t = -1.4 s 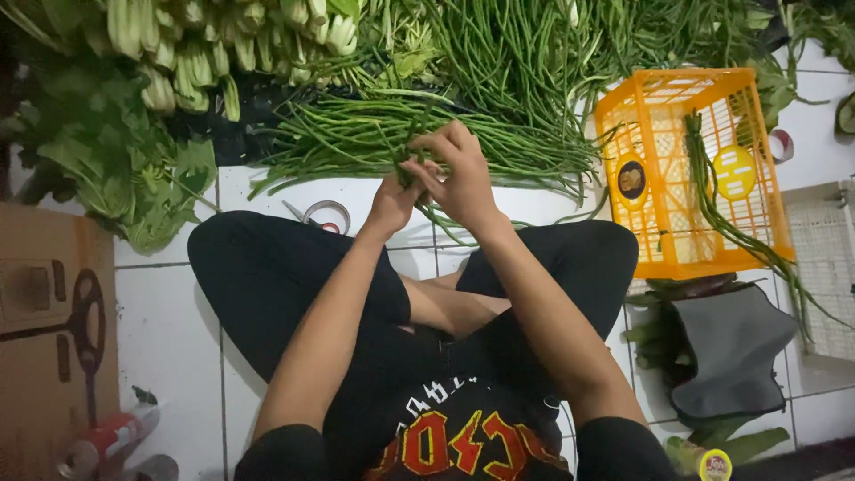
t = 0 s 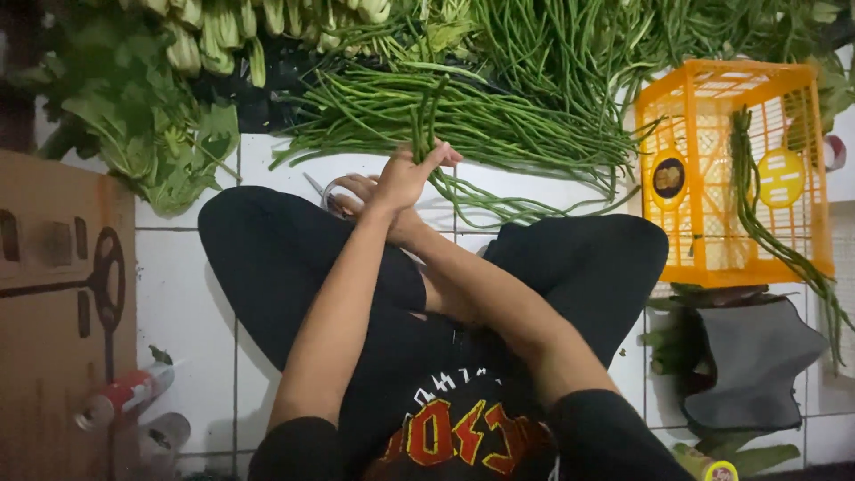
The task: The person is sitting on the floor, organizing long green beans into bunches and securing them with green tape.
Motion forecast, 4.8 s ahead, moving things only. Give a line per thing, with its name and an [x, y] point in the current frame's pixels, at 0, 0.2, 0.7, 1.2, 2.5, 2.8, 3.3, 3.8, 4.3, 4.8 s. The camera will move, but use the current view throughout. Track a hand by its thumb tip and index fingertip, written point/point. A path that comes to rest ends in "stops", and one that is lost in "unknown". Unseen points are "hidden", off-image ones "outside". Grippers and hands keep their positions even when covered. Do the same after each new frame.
red and black scissors: [325, 196] [332, 204] [410, 229] [424, 222] [421, 240] [419, 234] [473, 267] [498, 242] [501, 161] [466, 151]
large thin tape roll: [345, 198] [368, 200] [437, 207] [428, 212] stops
left hand: [449, 146]/[453, 160] [440, 147]/[446, 163] [432, 129]/[451, 118] [427, 132]/[427, 125] [419, 129]/[428, 114] [426, 129]/[437, 124] [437, 133]/[444, 119] [436, 134]/[436, 116] [434, 134]/[435, 131] [428, 134]/[428, 130]
right hand: [388, 227]/[385, 228] [386, 225]/[386, 225] [419, 233]/[413, 230] [440, 232]/[436, 226] [430, 249]/[437, 243] [417, 240]/[424, 238] [480, 277]/[488, 270] [507, 253]/[511, 243] [509, 199]/[514, 163] [468, 180]/[479, 162]

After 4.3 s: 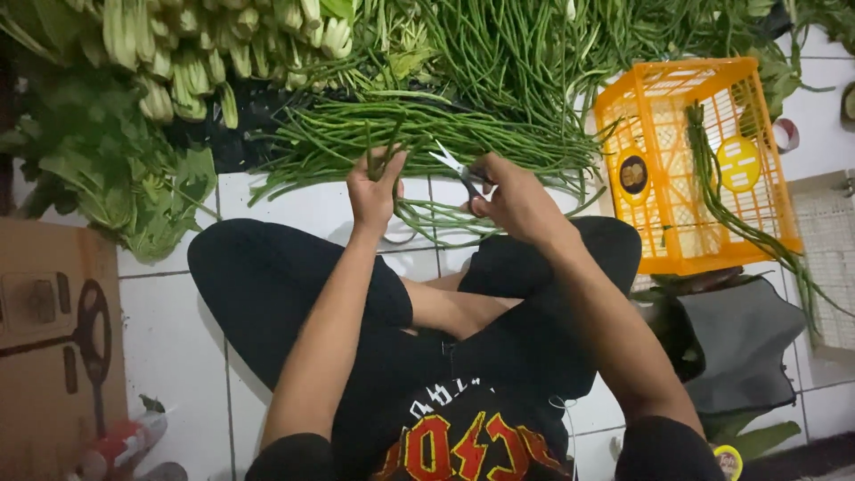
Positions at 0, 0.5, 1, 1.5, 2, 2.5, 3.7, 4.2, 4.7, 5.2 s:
red and black scissors: [464, 174] [424, 167] [420, 163] [424, 160] [426, 159] [428, 149] hidden [314, 231] [307, 230] [306, 228]
left hand: [399, 154]/[399, 151] [393, 155]/[393, 151] [392, 153]/[392, 150] [391, 155]/[392, 151] [391, 156]/[391, 150] [388, 155]/[388, 148] [379, 151]/[384, 142] [377, 149]/[388, 156] [381, 152]/[391, 146] [385, 152]/[392, 150]
right hand: [475, 210]/[476, 175] [434, 195]/[443, 177] [435, 192]/[440, 168] [440, 192]/[445, 167] [443, 189]/[449, 167] [442, 175]/[452, 163] [368, 256]/[375, 244] [370, 247]/[374, 241] [373, 255]/[374, 252] [370, 250]/[372, 250]

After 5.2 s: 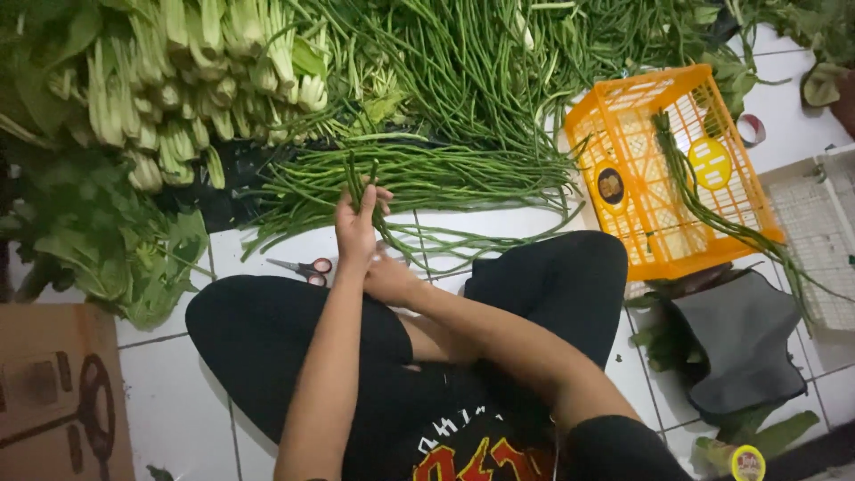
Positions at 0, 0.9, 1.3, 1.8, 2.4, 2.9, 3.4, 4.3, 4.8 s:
bunch of long green beans: [421, 242] [418, 237] [419, 237] [417, 235] [424, 235] [421, 230] [422, 222] [421, 246] [425, 243]
left hand: [369, 185]/[376, 183] [374, 182]/[376, 173] [366, 173]/[374, 179] [346, 175]/[358, 179] [356, 175]/[361, 168] [392, 185]/[377, 165] [344, 174]/[360, 183] [383, 199]/[397, 197] [383, 191]/[404, 209]
right hand: [366, 280]/[368, 280] [369, 281]/[368, 282] [350, 291]/[345, 290] [354, 287]/[363, 277] [359, 289]/[360, 281] [413, 250]/[429, 189] [444, 232]/[439, 218] [379, 194]/[376, 180] [389, 187]/[392, 174]

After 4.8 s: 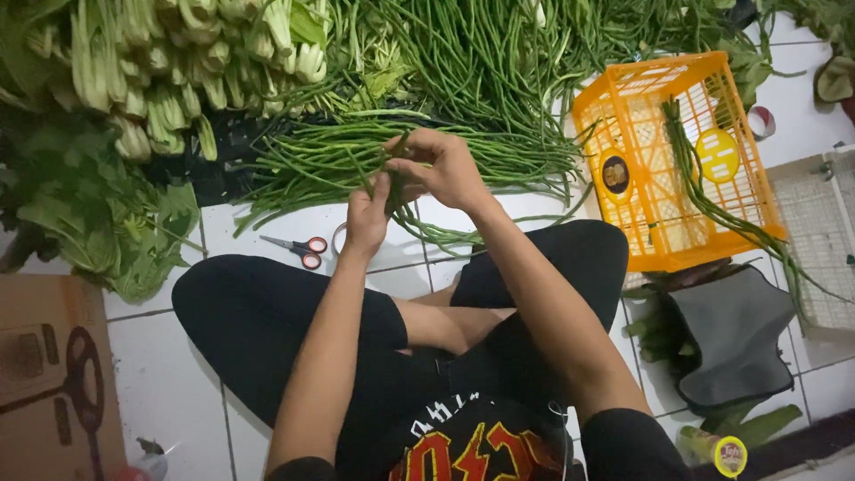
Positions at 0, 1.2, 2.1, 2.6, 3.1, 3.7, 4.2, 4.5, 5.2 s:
bunch of long green beans: [425, 228] [423, 230] [419, 229] [414, 228] [416, 229] [416, 231] [431, 213] [508, 184] [507, 213]
left hand: [383, 172]/[404, 192] [405, 174]/[416, 180] [405, 178]/[411, 186] [390, 178]/[399, 185] [391, 172]/[405, 173] [401, 189]/[402, 202] [311, 165]/[333, 204] [376, 177]/[395, 212] [394, 178]/[407, 211]
right hand: [389, 168]/[392, 154] [387, 153]/[383, 134] [381, 153]/[378, 141] [387, 174]/[379, 144] [393, 179]/[397, 169] [370, 166]/[369, 152] [464, 230]/[467, 226] [591, 189]/[594, 166] [538, 229]/[541, 188]

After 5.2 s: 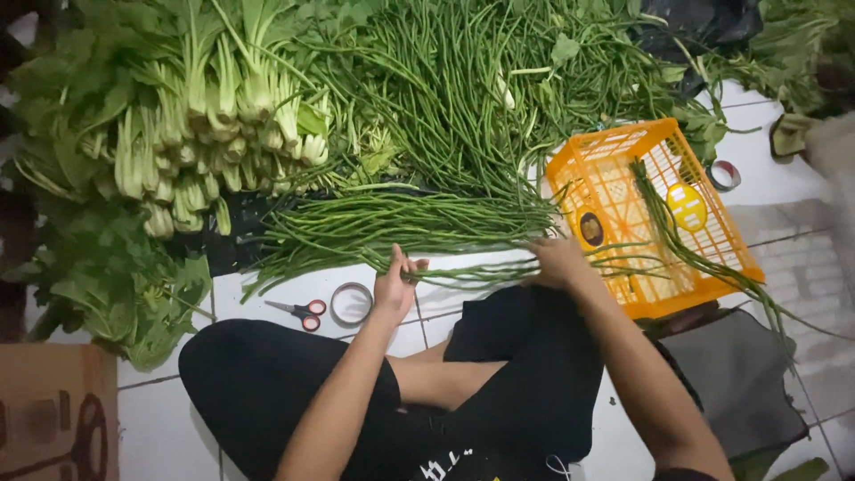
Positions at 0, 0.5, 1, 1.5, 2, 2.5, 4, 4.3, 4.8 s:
bunch of long green beans: [494, 273] [478, 288] [520, 261] [513, 271] [502, 283] [500, 288] stops
left hand: [389, 247]/[403, 275] [376, 245]/[390, 275] [406, 251]/[421, 281] [404, 256]/[417, 284] [402, 250]/[413, 280] [418, 274]/[419, 287] [418, 269]/[420, 257] [417, 274]/[425, 262] [422, 275]/[425, 264]
right hand: [526, 286]/[525, 249] [455, 307]/[455, 289] [576, 268]/[587, 254] [553, 277]/[555, 265] [473, 288]/[476, 247] [397, 264]/[394, 260] [401, 258]/[393, 241] [403, 260]/[391, 243] [402, 267]/[386, 249]

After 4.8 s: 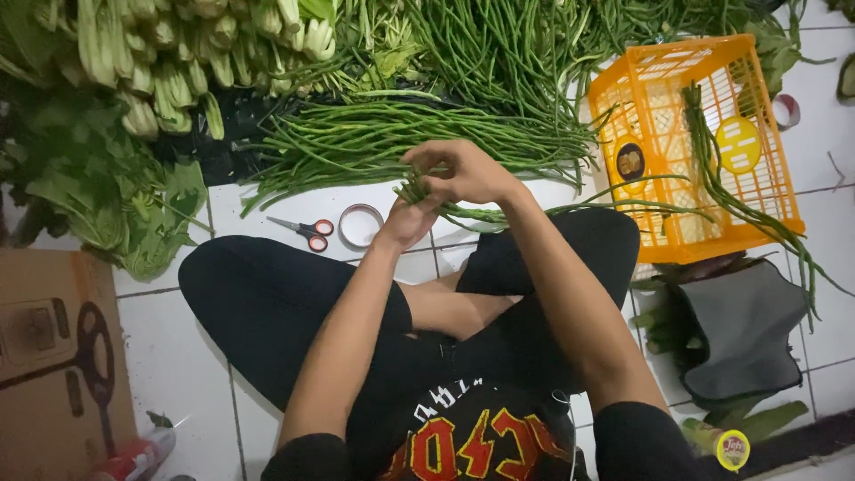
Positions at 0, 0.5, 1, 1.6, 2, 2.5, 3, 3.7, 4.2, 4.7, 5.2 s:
bunch of long green beans: [528, 216] [529, 217] [544, 211] [536, 175] [544, 196] [529, 207] [509, 214] [507, 198] [587, 194] [593, 211] [573, 209]
left hand: [441, 194]/[446, 181] [449, 195]/[450, 183] [451, 197]/[440, 185] [387, 164]/[418, 185] [445, 179]/[457, 206] [418, 180]/[427, 194] [381, 172]/[395, 187] [379, 169]/[392, 202] [430, 182]/[438, 212] [452, 198]/[452, 226] [451, 190]/[450, 216]
right hand: [424, 184]/[405, 161] [422, 178]/[406, 150] [416, 210]/[420, 140] [595, 178]/[603, 159] [584, 212]/[589, 192] [510, 201]/[506, 192] [501, 189]/[505, 178] [533, 213]/[551, 204] [703, 196]/[711, 192] [675, 220]/[688, 202] [455, 201]/[454, 189]

